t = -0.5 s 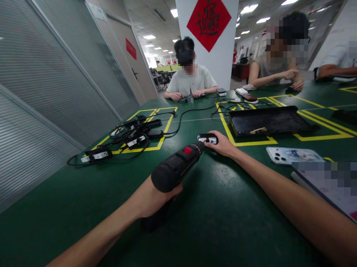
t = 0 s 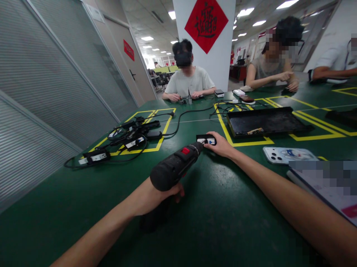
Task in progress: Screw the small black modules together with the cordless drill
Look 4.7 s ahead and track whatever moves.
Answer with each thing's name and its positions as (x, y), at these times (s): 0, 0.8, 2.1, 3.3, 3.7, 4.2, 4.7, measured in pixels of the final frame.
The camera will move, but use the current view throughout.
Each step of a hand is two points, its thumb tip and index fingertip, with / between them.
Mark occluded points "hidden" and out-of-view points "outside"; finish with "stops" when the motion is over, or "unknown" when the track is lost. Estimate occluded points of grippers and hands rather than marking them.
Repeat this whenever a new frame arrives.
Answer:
left hand: (182, 186)/(182, 191) (184, 186)/(180, 195) (183, 188)/(178, 196) (182, 187)/(178, 194) (183, 188)/(179, 191) (183, 186)/(184, 182) (183, 187)/(178, 195)

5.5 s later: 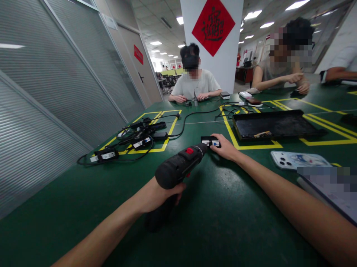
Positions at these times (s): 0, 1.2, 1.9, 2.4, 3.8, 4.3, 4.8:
left hand: (187, 186)/(189, 180) (185, 186)/(187, 184) (187, 186)/(188, 181) (186, 187)/(190, 182) (187, 188)/(191, 181) (186, 187)/(188, 182) (183, 187)/(179, 198)

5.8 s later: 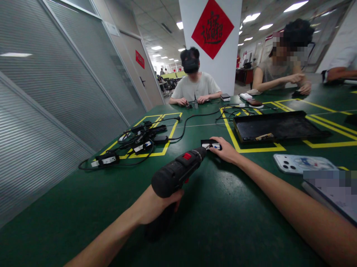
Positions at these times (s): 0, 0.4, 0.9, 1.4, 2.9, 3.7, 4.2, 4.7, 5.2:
left hand: (185, 191)/(185, 197) (186, 191)/(186, 197) (187, 192)/(187, 196) (187, 192)/(187, 189) (190, 191)/(187, 195) (191, 192)/(187, 195) (190, 190)/(184, 199) (190, 191)/(190, 191) (189, 188)/(187, 192)

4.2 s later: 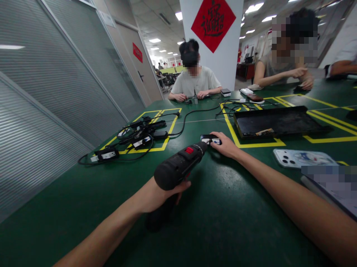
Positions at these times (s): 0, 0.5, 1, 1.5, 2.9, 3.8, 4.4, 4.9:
left hand: (190, 184)/(184, 192) (189, 185)/(190, 184) (189, 182)/(186, 186) (189, 184)/(185, 193) (188, 187)/(187, 180) stops

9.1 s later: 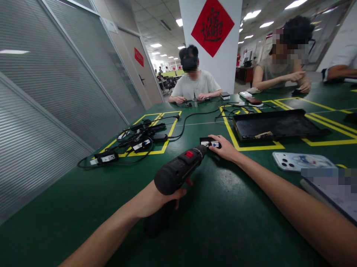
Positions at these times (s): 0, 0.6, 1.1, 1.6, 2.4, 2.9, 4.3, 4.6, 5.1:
left hand: (189, 190)/(191, 180) (186, 189)/(187, 183) (189, 190)/(192, 180) (188, 189)/(189, 183) (187, 189)/(188, 182) (187, 189)/(185, 184) (186, 184)/(186, 179) stops

